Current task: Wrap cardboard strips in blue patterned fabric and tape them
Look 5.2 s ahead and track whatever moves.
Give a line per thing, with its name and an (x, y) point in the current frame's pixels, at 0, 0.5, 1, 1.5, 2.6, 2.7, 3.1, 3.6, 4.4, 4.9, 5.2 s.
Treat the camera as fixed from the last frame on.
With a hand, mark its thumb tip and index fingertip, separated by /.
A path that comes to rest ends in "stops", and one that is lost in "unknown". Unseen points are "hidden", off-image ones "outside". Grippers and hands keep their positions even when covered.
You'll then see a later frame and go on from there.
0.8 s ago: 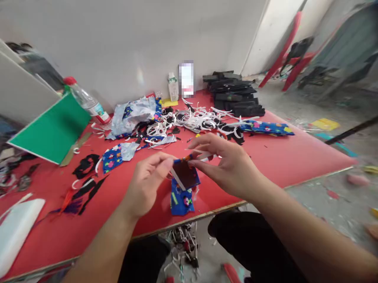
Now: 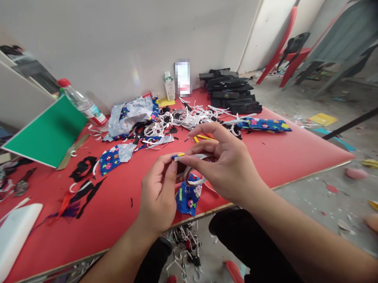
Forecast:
thin white tape roll: (196, 176) (194, 176) (200, 173) (204, 171) hidden hidden (202, 162) (202, 162) hidden hidden hidden
left hand: (178, 160)/(186, 158) (182, 166)/(187, 163) (170, 157)/(177, 162) (166, 158)/(171, 160) (168, 156)/(168, 164) (165, 155)/(165, 163) (162, 156)/(163, 161) (159, 156)/(162, 162) (175, 164)/(175, 156) (175, 163)/(182, 162) (178, 167)/(184, 166)
right hand: (181, 158)/(190, 138) (178, 160)/(187, 142) (185, 157)/(185, 160) (187, 154)/(184, 154) (185, 157)/(182, 159) (187, 154)/(186, 156) (189, 151)/(186, 154) (186, 152)/(186, 152) (194, 149)/(189, 150) (187, 158)/(184, 164) (187, 161)/(187, 167)

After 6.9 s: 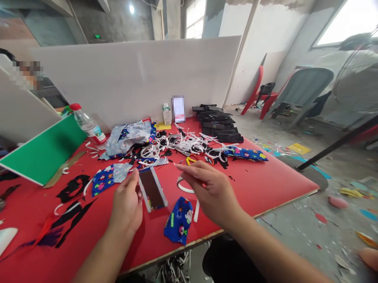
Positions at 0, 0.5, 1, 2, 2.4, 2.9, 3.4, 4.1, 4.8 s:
cardboard strip wrapped in blue fabric: (152, 189) (171, 181) (174, 182) (172, 181) (170, 178) (169, 179) (169, 185) (167, 192) (162, 209)
thin white tape roll: (187, 185) (183, 200) (187, 204) (198, 192) (202, 188) (199, 191) (201, 193) hidden hidden
left hand: (142, 167)/(139, 175) (162, 182)/(162, 175) (167, 186)/(170, 172) (160, 177)/(160, 176) (155, 176)/(154, 173) (147, 174)/(151, 174) (161, 179)/(163, 180) (170, 190)/(177, 184) (167, 185)/(170, 186)
right hand: (184, 175)/(173, 171) (170, 186)/(176, 163) (175, 184)/(176, 161) (182, 178)/(183, 183) (182, 171)/(195, 182) (182, 173)/(188, 180) (189, 178)/(187, 183) (175, 190)/(171, 187) (177, 194)/(179, 198)

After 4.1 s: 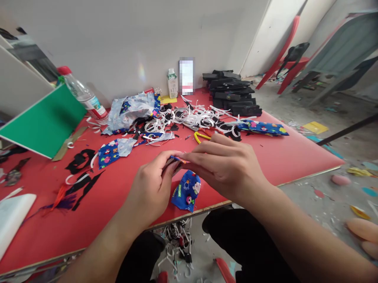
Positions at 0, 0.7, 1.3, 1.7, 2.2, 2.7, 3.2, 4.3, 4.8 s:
cardboard strip wrapped in blue fabric: (174, 164) (170, 180) (172, 185) (175, 183) (171, 181) (161, 171) (172, 186) stops
thin white tape roll: hidden hidden (206, 152) (208, 140) (203, 142) stops
left hand: (178, 162)/(185, 156) (175, 157)/(177, 158) (175, 160)/(171, 158) (173, 163)/(163, 164) (148, 159)/(155, 176) (133, 150)/(142, 179) (151, 158)/(153, 190) (201, 223)/(194, 176) (153, 167)/(154, 149)
right hand: (184, 161)/(179, 159) (187, 164)/(188, 169) (219, 120)/(212, 100) (205, 139)/(201, 136) (170, 170)/(185, 190) (181, 156)/(186, 177) (166, 166)/(173, 178) (192, 144)/(190, 148) (198, 136)/(183, 147)

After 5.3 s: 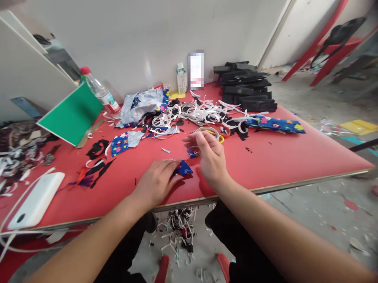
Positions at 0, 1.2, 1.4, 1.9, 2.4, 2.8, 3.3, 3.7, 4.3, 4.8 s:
cardboard strip wrapped in blue fabric: (181, 168) (178, 166) (178, 166) (176, 172) (159, 147) (180, 175) (183, 186) (182, 198) (182, 199) (161, 162)
left hand: (182, 177)/(181, 164) (171, 164)/(185, 164) (173, 166)/(186, 165) (173, 161)/(186, 170) (140, 146)/(145, 145) (167, 157)/(175, 168) (173, 164)/(178, 177) (171, 168)/(166, 187) (171, 169)/(166, 189) (141, 149)/(142, 152)
right hand: (198, 131)/(190, 138) (179, 162)/(173, 164) (178, 163)/(176, 164) (177, 166)/(174, 169) (223, 125)/(224, 130) (197, 145)/(196, 142) (179, 168)/(174, 169) (175, 176)/(173, 175) (176, 176)/(175, 179) (192, 156)/(196, 161)

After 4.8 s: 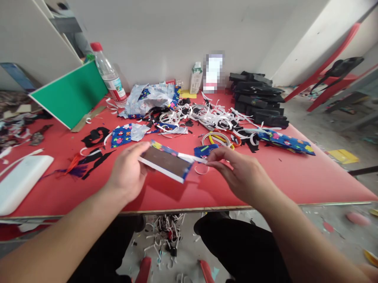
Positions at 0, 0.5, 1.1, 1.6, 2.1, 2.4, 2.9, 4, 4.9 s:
cardboard strip wrapped in blue fabric: (167, 161) (168, 148) (190, 185) (191, 188) (188, 192) (189, 191) (184, 178) (178, 170) (178, 170)
red tassel: (74, 163) (74, 163) (74, 163) (74, 163) (74, 163) (74, 163) (74, 163) (73, 162) (56, 142)
left hand: (150, 143)/(150, 147) (150, 141)/(153, 141) (192, 166)/(192, 168) (189, 167)/(199, 178) (185, 173)/(187, 192) (184, 172)/(194, 189) (168, 156)/(172, 166) (66, 164)/(69, 165) (53, 145)/(53, 147)
right hand: (207, 161)/(209, 166) (202, 155)/(197, 155) (189, 173)/(190, 162) (196, 169)/(187, 173) (191, 172)/(188, 178) (192, 173)/(189, 177) (206, 165)/(205, 170) (233, 138)/(246, 145) (201, 153)/(200, 142)

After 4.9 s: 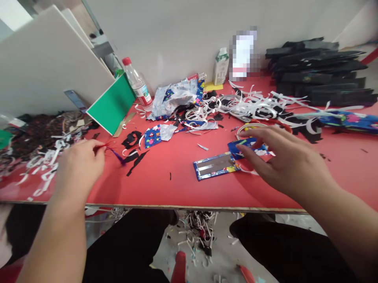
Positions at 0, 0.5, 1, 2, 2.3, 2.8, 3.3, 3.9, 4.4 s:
cardboard strip wrapped in blue fabric: (216, 166) (216, 166) (216, 166) (207, 168) (207, 169) (205, 169) (205, 169) (206, 169) (213, 168)
red tassel: (108, 145) (122, 147) (192, 157) (195, 166) (192, 165) (193, 165) (194, 166) stops
left hand: (106, 148)/(106, 149) (123, 137)/(120, 140) (190, 157)/(183, 166) (194, 170)/(199, 170) (190, 169)/(195, 172) (189, 172)/(195, 174) (190, 175)/(195, 176) (195, 174)/(196, 173) (185, 170)/(193, 171)
right hand: (241, 146)/(239, 135) (217, 163)/(215, 156) (211, 172)/(200, 171) (208, 166)/(204, 167) (210, 163)/(208, 168) (209, 164)/(212, 168) (210, 166)/(212, 170) (208, 165)/(212, 161) (253, 124)/(255, 124)

